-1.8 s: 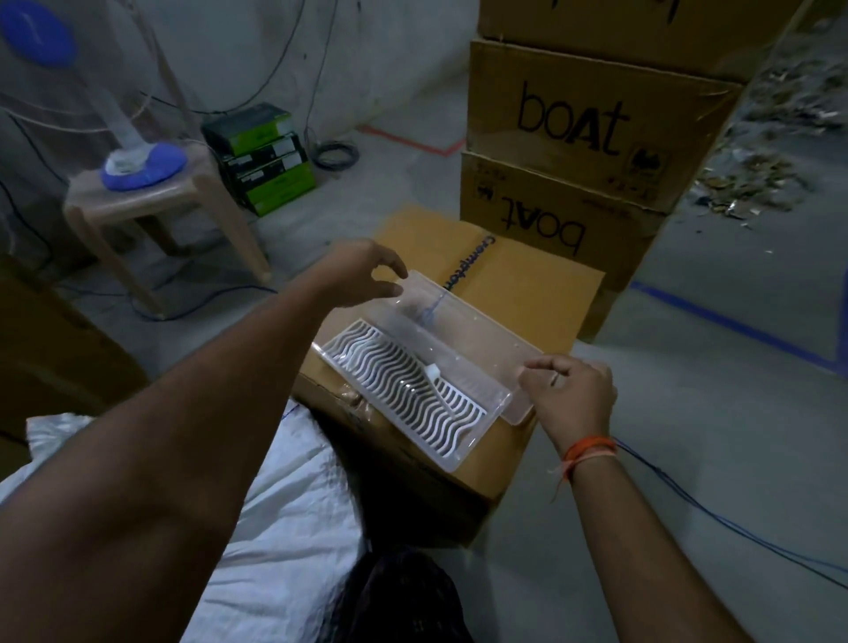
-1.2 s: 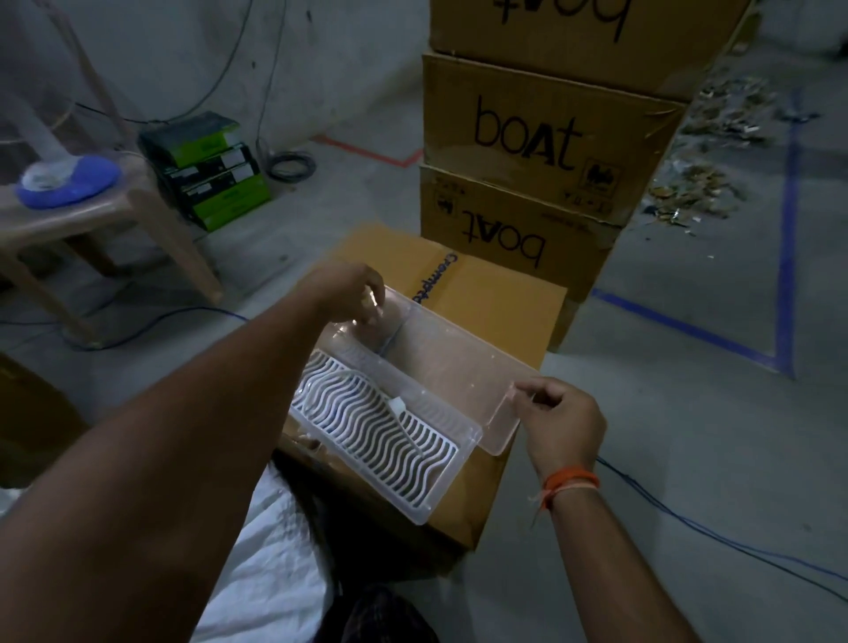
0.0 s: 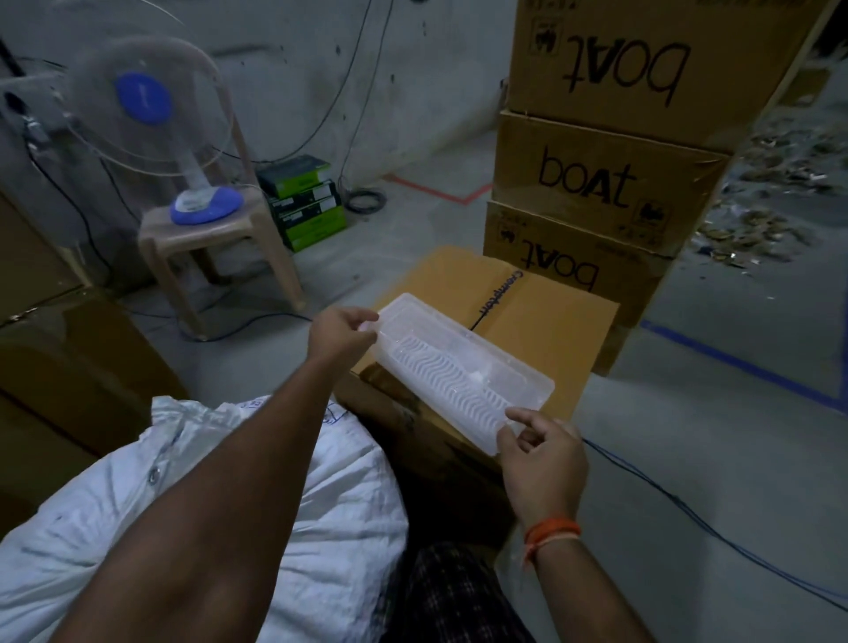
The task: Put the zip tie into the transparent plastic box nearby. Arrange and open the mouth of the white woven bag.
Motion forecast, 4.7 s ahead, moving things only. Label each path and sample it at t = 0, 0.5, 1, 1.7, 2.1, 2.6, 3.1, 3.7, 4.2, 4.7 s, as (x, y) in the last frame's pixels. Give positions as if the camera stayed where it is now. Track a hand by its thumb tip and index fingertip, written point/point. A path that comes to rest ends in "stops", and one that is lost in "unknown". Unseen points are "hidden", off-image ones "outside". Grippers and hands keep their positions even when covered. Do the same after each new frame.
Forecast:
transparent plastic lid: (457, 367) (463, 376) (463, 378) (466, 364) (464, 360) (471, 345) stops
transparent plastic box with white wavy insert: (450, 384) (450, 384) (456, 392) (461, 378) (459, 373) (470, 367) stops
white woven bag: (252, 517) (252, 517) (252, 517) (252, 517) (252, 517) (252, 517) (135, 579) (106, 562) outside outside
left hand: (371, 335)/(375, 319) (375, 335)/(374, 328) (379, 333)/(378, 324) (373, 333)/(375, 326) (372, 347)/(370, 339) (115, 542)/(132, 508) (155, 513)/(164, 471) (118, 529)/(125, 517) outside outside
right hand: (501, 423)/(503, 411) (510, 428)/(513, 421) (532, 419)/(533, 416) (542, 393)/(546, 380) (521, 405)/(524, 402) (319, 535)/(299, 529) (206, 494)/(166, 463) (192, 475)/(183, 473) outside outside

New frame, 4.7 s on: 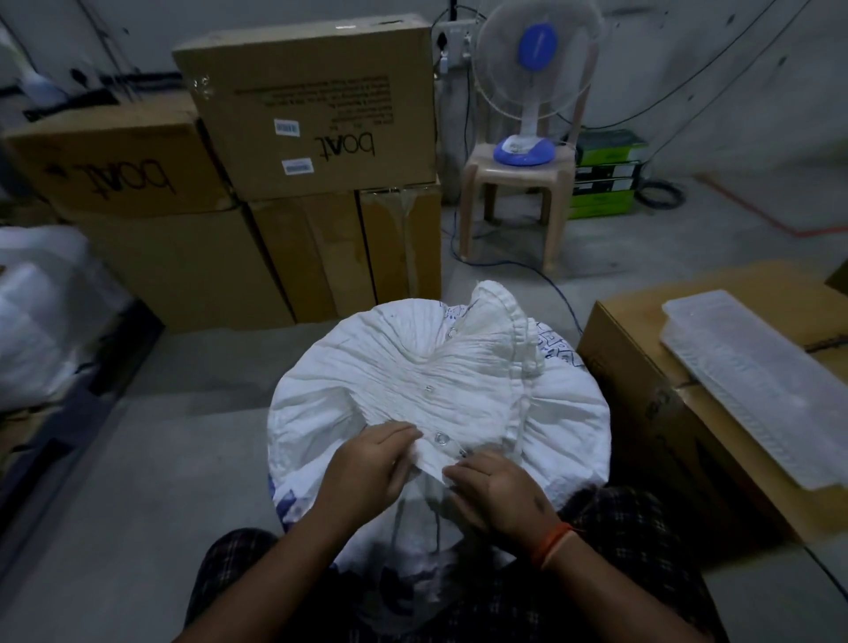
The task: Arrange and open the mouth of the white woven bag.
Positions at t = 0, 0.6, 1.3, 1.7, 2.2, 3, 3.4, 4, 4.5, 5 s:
left hand: (407, 452)/(419, 435) (502, 400)/(494, 379) (476, 364)/(488, 354) (517, 358)/(506, 339) (499, 355)/(518, 333) (440, 375)/(429, 337) (411, 381)/(397, 339) (316, 443)/(307, 400) (407, 467)/(405, 408) (369, 489)/(390, 451)
right hand: (449, 479)/(447, 469) (543, 400)/(541, 386) (513, 376)/(509, 363) (534, 352)/(531, 342) (552, 348)/(531, 343) (500, 384)/(501, 367) (502, 381)/(501, 350) (536, 439)/(531, 406) (479, 403)/(460, 399) (485, 454)/(454, 417)

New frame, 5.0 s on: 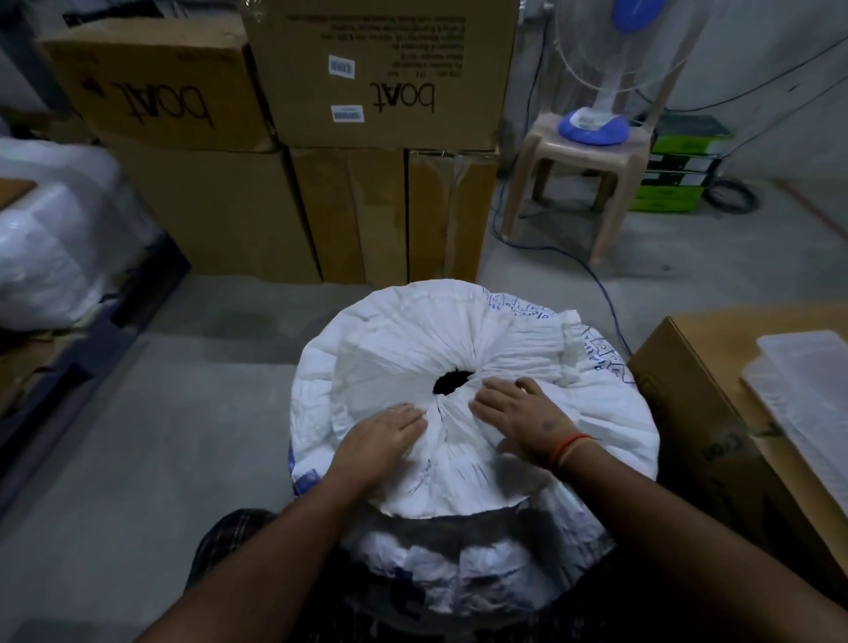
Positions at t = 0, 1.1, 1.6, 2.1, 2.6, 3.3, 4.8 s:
white woven bag: (464, 427) (472, 435) (469, 439) (471, 433) (471, 446) (476, 424) (474, 395)
left hand: (387, 480)/(414, 444) (340, 435)/(368, 411) (426, 487)/(431, 431) (401, 468)/(424, 456) (329, 452)/(353, 446) (400, 319)/(402, 304) (353, 327)/(346, 318)
right hand: (518, 467)/(488, 420) (483, 522)/(479, 495) (517, 456)/(511, 433) (540, 447)/(512, 416) (538, 489)/(539, 482) (536, 342)/(530, 332) (568, 331)/(564, 323)

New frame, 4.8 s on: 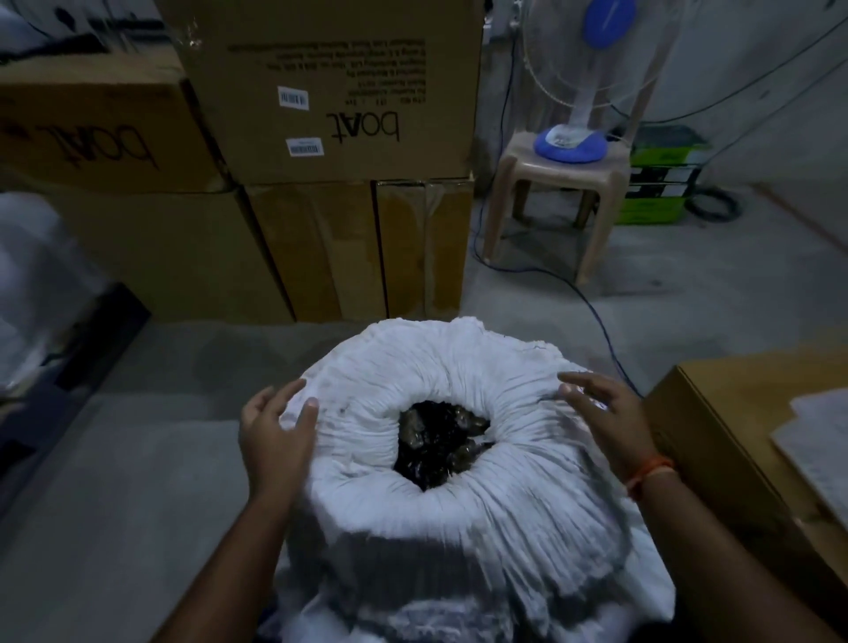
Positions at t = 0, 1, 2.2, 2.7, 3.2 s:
white woven bag: (457, 477) (458, 549) (455, 563) (459, 553) (458, 519)
left hand: (310, 403)/(303, 390) (351, 571)/(345, 536) outside/(282, 594) (303, 532)/(301, 501) (321, 452)/(330, 439)
right hand: (562, 391)/(556, 381) (563, 570)/(569, 539) outside/(571, 625) (577, 540)/(574, 526) (560, 459)/(559, 439)

